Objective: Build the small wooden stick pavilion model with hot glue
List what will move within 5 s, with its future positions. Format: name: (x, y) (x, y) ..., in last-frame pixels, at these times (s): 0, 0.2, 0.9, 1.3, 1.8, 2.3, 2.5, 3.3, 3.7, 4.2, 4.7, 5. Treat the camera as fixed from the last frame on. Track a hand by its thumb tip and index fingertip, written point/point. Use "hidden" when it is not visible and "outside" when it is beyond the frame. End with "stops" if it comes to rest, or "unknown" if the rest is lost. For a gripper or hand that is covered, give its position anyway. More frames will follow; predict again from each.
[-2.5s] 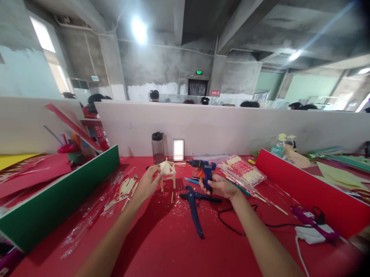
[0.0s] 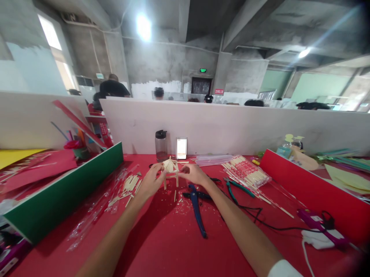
left hand: (165, 172)/(165, 173) (165, 171)/(165, 172) (165, 171)/(165, 173) (165, 172)/(165, 173) (165, 171)/(164, 173) (165, 171)/(164, 174) (165, 171)/(164, 174) (165, 171)/(164, 173) (166, 170)/(165, 172) (169, 172)/(168, 174) (173, 174)/(172, 175) (172, 175)/(172, 175)
right hand: (180, 174)/(183, 172) (175, 175)/(179, 175) (178, 172)/(180, 175) (181, 201)/(180, 203) (174, 180)/(171, 178) (169, 180)/(168, 179) (169, 180)/(167, 179) (203, 168)/(204, 171) (227, 155)/(225, 157) (182, 164)/(179, 164) (172, 168)/(173, 167) (173, 167)/(175, 167)

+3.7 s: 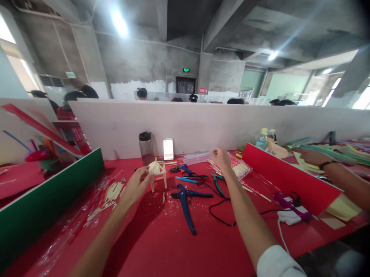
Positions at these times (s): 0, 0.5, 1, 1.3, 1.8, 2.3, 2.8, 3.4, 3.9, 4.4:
left hand: (152, 173)/(152, 175) (154, 175)/(154, 177) (159, 176)/(159, 178) (158, 177)/(158, 177) (156, 180)/(161, 175) (157, 183)/(163, 177) (157, 179)/(161, 178) (158, 178)/(161, 177) (158, 176)/(161, 175) (158, 174)/(159, 173)
right hand: (212, 152)/(211, 153) (168, 165)/(165, 165) (158, 171)/(159, 169) (159, 169)/(160, 169) (159, 170)/(161, 169) (161, 171)/(163, 168) (167, 166)/(160, 162) (165, 167)/(159, 159) (164, 168)/(155, 160) (159, 168)/(155, 161)

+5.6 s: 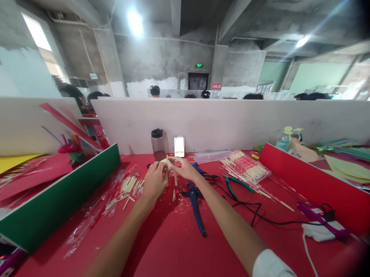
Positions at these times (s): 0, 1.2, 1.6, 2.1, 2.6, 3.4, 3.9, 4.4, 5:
left hand: (168, 170)/(167, 170) (167, 175)/(162, 160) stops
right hand: (170, 166)/(167, 158) (172, 167)/(167, 157) (175, 179)/(177, 169) (185, 162)/(185, 166) (176, 171)/(177, 173) (212, 156)/(211, 159) (215, 162)/(214, 163) (182, 171)/(184, 171) (179, 171)/(181, 174)

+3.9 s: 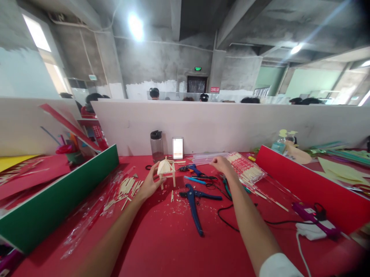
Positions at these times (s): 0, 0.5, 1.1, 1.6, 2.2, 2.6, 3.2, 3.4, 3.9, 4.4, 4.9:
right hand: (213, 163)/(212, 164) (180, 173)/(183, 172) (178, 172)/(180, 176) (175, 170)/(178, 173) (175, 172)/(178, 175) (175, 172)/(178, 175) (177, 172)/(178, 177) (179, 172)/(178, 176) (176, 172)/(178, 177) (177, 173)/(177, 177) (182, 176)/(183, 179)

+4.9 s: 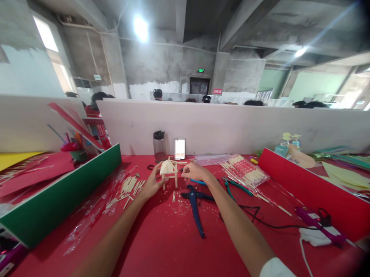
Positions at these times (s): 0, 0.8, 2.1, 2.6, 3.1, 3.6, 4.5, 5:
right hand: (184, 176)/(185, 179) (193, 162)/(191, 163) (178, 172)/(171, 168) (179, 170)/(175, 170) (183, 177)/(183, 178) (204, 153)/(201, 154) (180, 172)/(183, 176) (185, 170)/(184, 170)

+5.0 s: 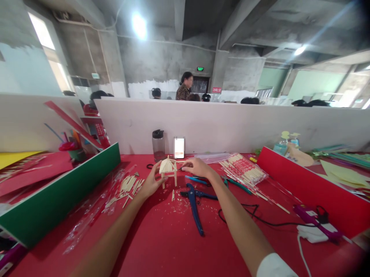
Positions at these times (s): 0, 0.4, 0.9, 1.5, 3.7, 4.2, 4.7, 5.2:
wrapped pair of wooden chopsticks: hidden hidden hidden hidden hidden (230, 163) (183, 161) (188, 168)
left hand: (167, 176)/(162, 161) (167, 176)/(162, 162) (167, 176)/(162, 162) (163, 177)/(158, 163) (152, 183)/(148, 185) unknown
right hand: (184, 168)/(183, 169) (178, 171)/(178, 173) (187, 168)/(189, 170) (211, 160)/(205, 157) (227, 177)/(228, 177) (221, 154)/(219, 153) (189, 148)/(190, 149) (186, 171)/(187, 174)

